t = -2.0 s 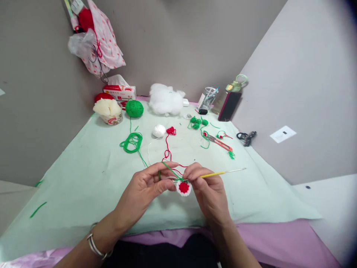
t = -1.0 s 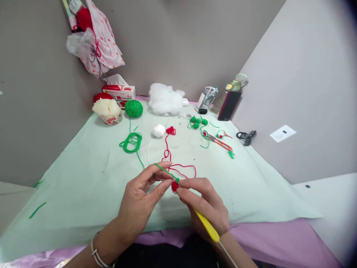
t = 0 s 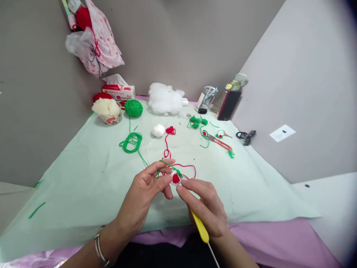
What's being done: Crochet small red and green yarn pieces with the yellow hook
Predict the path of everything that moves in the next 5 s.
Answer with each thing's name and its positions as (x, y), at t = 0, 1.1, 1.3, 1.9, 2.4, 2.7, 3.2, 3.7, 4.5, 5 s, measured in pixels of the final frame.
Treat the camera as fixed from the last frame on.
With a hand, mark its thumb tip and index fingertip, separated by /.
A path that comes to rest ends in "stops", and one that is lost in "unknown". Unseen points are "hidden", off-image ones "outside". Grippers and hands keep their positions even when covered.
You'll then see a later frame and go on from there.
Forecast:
yellow crochet hook: (200, 225) (193, 212) (210, 194) (201, 178) (193, 134) (190, 130) (176, 133) (179, 131) (206, 168) (216, 187)
red, white and green crochet piece: (176, 178) (173, 181) (173, 185) (173, 177) (174, 146) (171, 137) (163, 141) (164, 138) (174, 162) (184, 173)
left hand: (173, 171)/(175, 164) (179, 174)/(176, 157) (178, 175)/(181, 165) (180, 174)/(176, 156) (178, 139)/(176, 131) (175, 131)/(171, 122) (163, 130)/(166, 136) (164, 131)/(165, 129) (170, 155)/(173, 147) (178, 166)/(176, 161)
right hand: (188, 198)/(179, 188) (179, 186)/(171, 180) (190, 182)/(182, 178) (178, 177)/(177, 174) (177, 136)/(179, 137) (173, 131)/(176, 132) (165, 134)/(166, 137) (167, 133)/(169, 136) (177, 162)/(181, 161) (187, 174)/(192, 175)

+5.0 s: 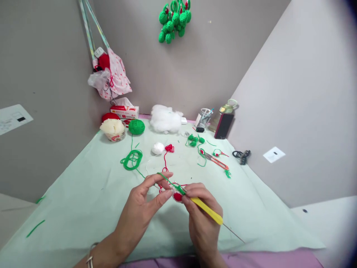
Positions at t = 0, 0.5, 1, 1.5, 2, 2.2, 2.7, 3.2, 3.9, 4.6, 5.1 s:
yellow crochet hook: (206, 209) (199, 206) (202, 194) (199, 195) (203, 190) (209, 195) (205, 216) (192, 222) (205, 188) (209, 200) (212, 196)
red, white and green crochet piece: (178, 194) (172, 192) (172, 195) (172, 196) (173, 198) (172, 199) (171, 198) (172, 199) (173, 199) (171, 196) (168, 193)
left hand: (173, 187)/(172, 181) (175, 188)/(174, 174) (175, 192)/(172, 173) (173, 189)/(170, 172) (174, 190)/(173, 175) (173, 190)/(173, 175) (173, 188)/(174, 176) (175, 188)/(176, 179) stops
right hand: (181, 195)/(185, 196) (182, 194)/(178, 190) (184, 189)/(180, 188) (185, 192)/(176, 189) (196, 188)/(187, 188) (197, 192)/(187, 193) (186, 202)/(177, 196) (182, 200)/(174, 193) (196, 187)/(186, 190) (190, 195)/(180, 193) (193, 190)/(185, 188)

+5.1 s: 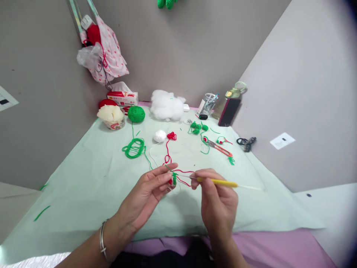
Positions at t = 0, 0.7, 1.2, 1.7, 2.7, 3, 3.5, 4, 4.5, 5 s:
yellow crochet hook: (220, 182) (158, 192) (160, 226) (164, 229) (170, 226) (166, 225) (160, 224) (157, 224) (148, 216) (183, 181)
red, white and green crochet piece: (172, 180) (148, 174) (152, 194) (157, 198) (157, 195) (154, 194) (155, 193) (151, 196) (140, 188) (162, 182)
orange thread snips: (220, 149) (216, 145) (206, 164) (175, 201) (173, 198) (169, 200) (169, 196) (162, 197) (182, 170) (213, 158)
left hand: (177, 174)/(178, 166) (148, 165)/(143, 173) (153, 190)/(147, 194) (157, 192)/(152, 197) (157, 193)/(149, 195) (156, 191)/(148, 195) (154, 192)/(144, 198) (150, 194)/(144, 196) (138, 176)/(136, 183) (163, 168)/(161, 172)
right hand: (199, 176)/(191, 174) (221, 149)/(215, 146) (211, 165)/(200, 170) (176, 201)/(156, 206) (169, 198)/(156, 208) (167, 202)/(153, 208) (170, 195)/(158, 203) (162, 203)/(151, 206) (185, 169)/(175, 170) (173, 185)/(169, 166)

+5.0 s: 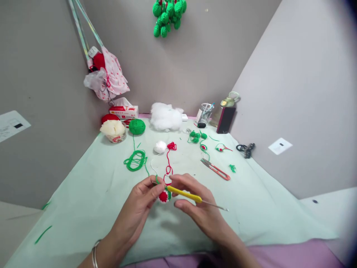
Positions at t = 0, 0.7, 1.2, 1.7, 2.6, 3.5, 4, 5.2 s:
yellow crochet hook: (185, 194) (205, 197) (258, 184) (215, 185) (201, 204) (213, 190) (190, 241) (214, 185)
red, white and green crochet piece: (165, 196) (179, 196) (253, 193) (190, 189) (177, 195) (172, 194) (172, 196) (176, 193)
loose coil of green yarn: (136, 160) (136, 160) (107, 176) (101, 174) stops
left hand: (166, 181)/(164, 185) (176, 190)/(178, 177) (94, 132)/(100, 138) (137, 169)/(142, 151) (178, 188)/(177, 173) (172, 187)/(174, 172) (178, 190)/(176, 170) (178, 188)/(180, 176)
right hand: (176, 199)/(171, 179) (183, 190)/(186, 190) (257, 180)/(260, 181) (191, 180)/(196, 179) (178, 190)/(177, 189) (196, 187)/(184, 194) (180, 201)/(168, 199) (198, 184)/(189, 191)

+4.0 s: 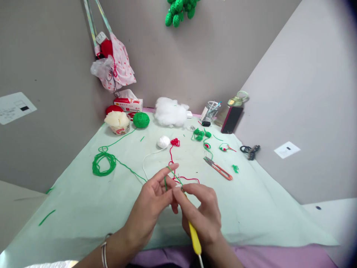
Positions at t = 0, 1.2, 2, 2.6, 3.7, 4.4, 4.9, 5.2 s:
yellow crochet hook: (194, 235) (220, 182) (220, 192) (197, 220) (221, 185) (198, 226) (211, 211) (224, 189)
left hand: (183, 185)/(181, 165) (184, 183)/(185, 171) (183, 182)/(183, 169) (187, 183)/(185, 169) (184, 185)/(184, 173) stops
right hand: (184, 196)/(173, 192) (204, 180)/(194, 186) (198, 184)/(189, 185) (187, 192)/(179, 186) (202, 182)/(193, 187) (186, 197)/(178, 191) (190, 191)/(181, 187) (203, 184)/(193, 187)

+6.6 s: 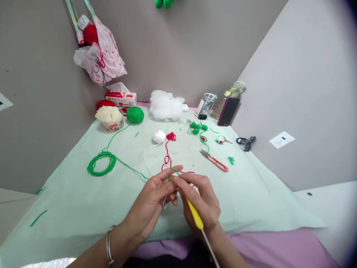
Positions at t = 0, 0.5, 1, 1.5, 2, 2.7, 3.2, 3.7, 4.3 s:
yellow crochet hook: (194, 213) (214, 183) (213, 184) (218, 177) (222, 180) (222, 181) (220, 180) (219, 179) (216, 186)
red, white and green crochet piece: (175, 183) (182, 184) (183, 186) (180, 186) (179, 186) (179, 186) (178, 186) (178, 186) (181, 188)
left hand: (182, 178)/(182, 167) (184, 179)/(181, 162) (185, 184)/(185, 169) (183, 182)/(183, 169) (184, 181)/(184, 175) (183, 182)/(183, 175) (183, 181)/(183, 175) (182, 182)/(183, 175) (187, 185)/(172, 158)
right hand: (186, 185)/(177, 182) (193, 178)/(185, 179) (193, 176)/(185, 179) (202, 175)/(191, 180) (204, 174)/(195, 176) (203, 177)/(193, 181) (202, 177)/(192, 181) (202, 177)/(191, 182) (192, 182)/(184, 184)

